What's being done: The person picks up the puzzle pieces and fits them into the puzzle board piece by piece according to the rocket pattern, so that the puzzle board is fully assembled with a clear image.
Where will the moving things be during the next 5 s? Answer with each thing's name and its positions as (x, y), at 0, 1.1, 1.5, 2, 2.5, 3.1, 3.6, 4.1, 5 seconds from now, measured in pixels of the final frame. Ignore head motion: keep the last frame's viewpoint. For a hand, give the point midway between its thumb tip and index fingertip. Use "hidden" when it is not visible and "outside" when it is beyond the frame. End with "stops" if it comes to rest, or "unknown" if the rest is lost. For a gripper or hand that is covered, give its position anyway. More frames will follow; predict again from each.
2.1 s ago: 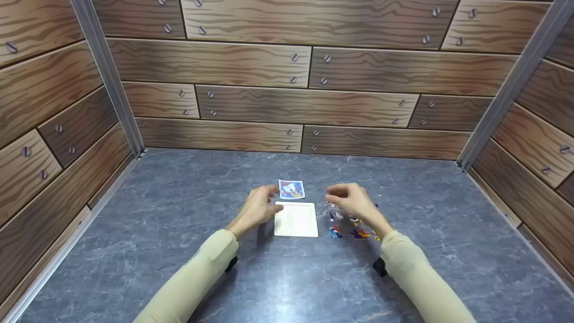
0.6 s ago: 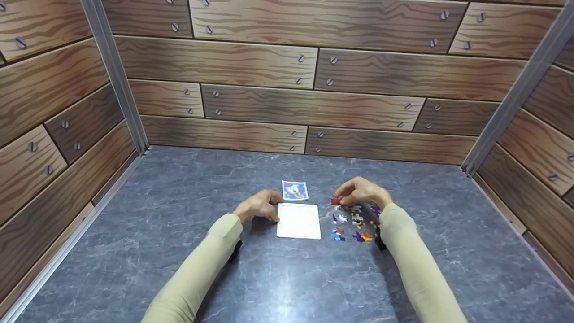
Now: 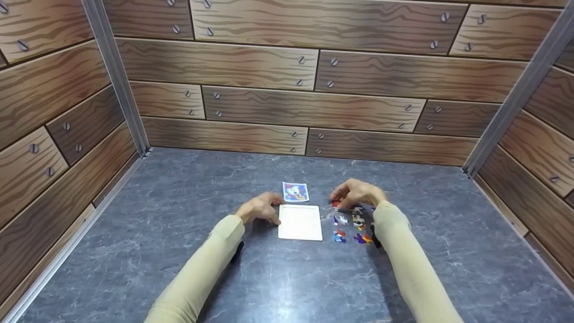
red corner puzzle piece: (336, 205) (336, 203) (333, 202) (326, 198) (312, 201) (298, 209) (290, 211) stops
right hand: (342, 207) (342, 208) (341, 204) (332, 197) (316, 202) (306, 210) (298, 212) (298, 214) (298, 217)

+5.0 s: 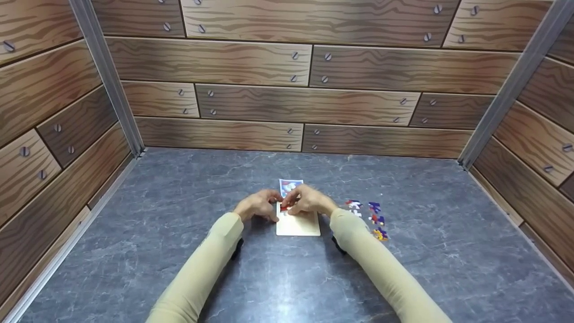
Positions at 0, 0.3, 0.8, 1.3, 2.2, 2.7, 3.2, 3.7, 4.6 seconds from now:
red, white and blue puzzle piece: (353, 204) (353, 204) (353, 204) (353, 204) (353, 204) (353, 204) (353, 204) (353, 203) (335, 197)
right hand: (296, 214) (296, 213) (302, 209) (324, 204) (357, 201) (360, 205) (358, 208) (358, 207) (340, 200)

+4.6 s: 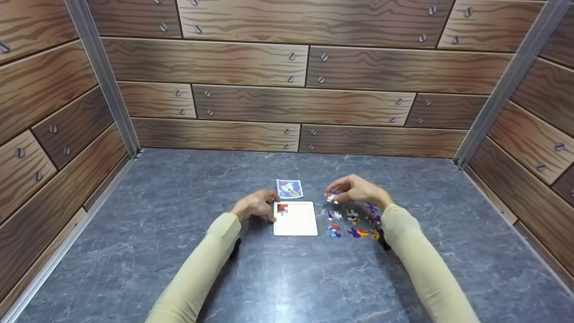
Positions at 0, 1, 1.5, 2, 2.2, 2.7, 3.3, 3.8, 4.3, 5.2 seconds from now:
red, white and blue puzzle piece: (332, 196) (306, 205) (299, 205) (295, 206) stops
right hand: (337, 200) (312, 210) (307, 209) (304, 211) (302, 211) (300, 210) (302, 213) (304, 209) (311, 208) (351, 205)

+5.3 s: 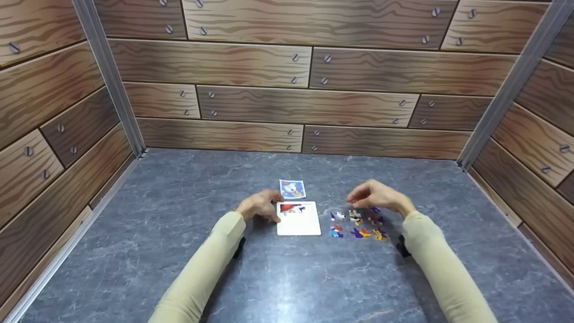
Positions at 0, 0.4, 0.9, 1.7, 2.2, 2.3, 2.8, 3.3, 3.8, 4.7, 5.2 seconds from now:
purple corner puzzle piece: (375, 209) (375, 209) (373, 207) (374, 207) (375, 206) (375, 206) (376, 204) (368, 201) (349, 200) (328, 200) (323, 203)
right hand: (357, 207) (370, 206) (377, 211) (377, 213) (377, 212) (377, 212) (376, 210) (370, 205) (351, 205) (330, 206) (326, 209)

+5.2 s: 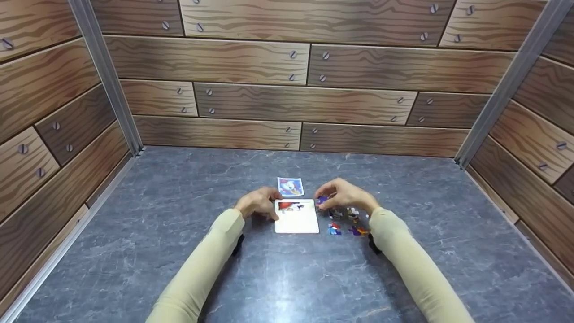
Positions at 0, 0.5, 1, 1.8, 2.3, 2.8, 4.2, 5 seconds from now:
purple corner puzzle piece: (321, 201) (313, 203) (308, 204) (305, 206) stops
right hand: (324, 207) (318, 207) (315, 209) (311, 209) (311, 210) (313, 208) (339, 217) (340, 217)

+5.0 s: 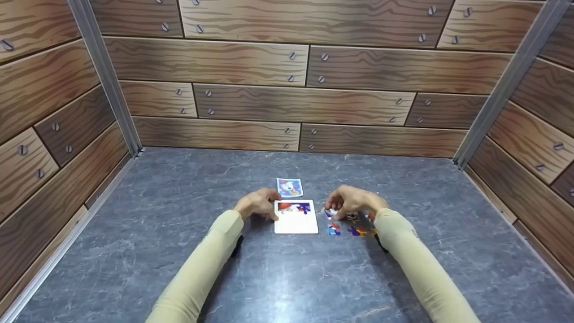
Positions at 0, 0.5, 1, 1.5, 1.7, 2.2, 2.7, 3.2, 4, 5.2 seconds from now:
white and purple puzzle piece: (331, 213) (330, 210) (320, 203) (307, 205) (302, 207) (289, 213) (285, 213) stops
right hand: (339, 217) (337, 213) (327, 205) (316, 207) (312, 210) (299, 214) (297, 215) (295, 216) stops

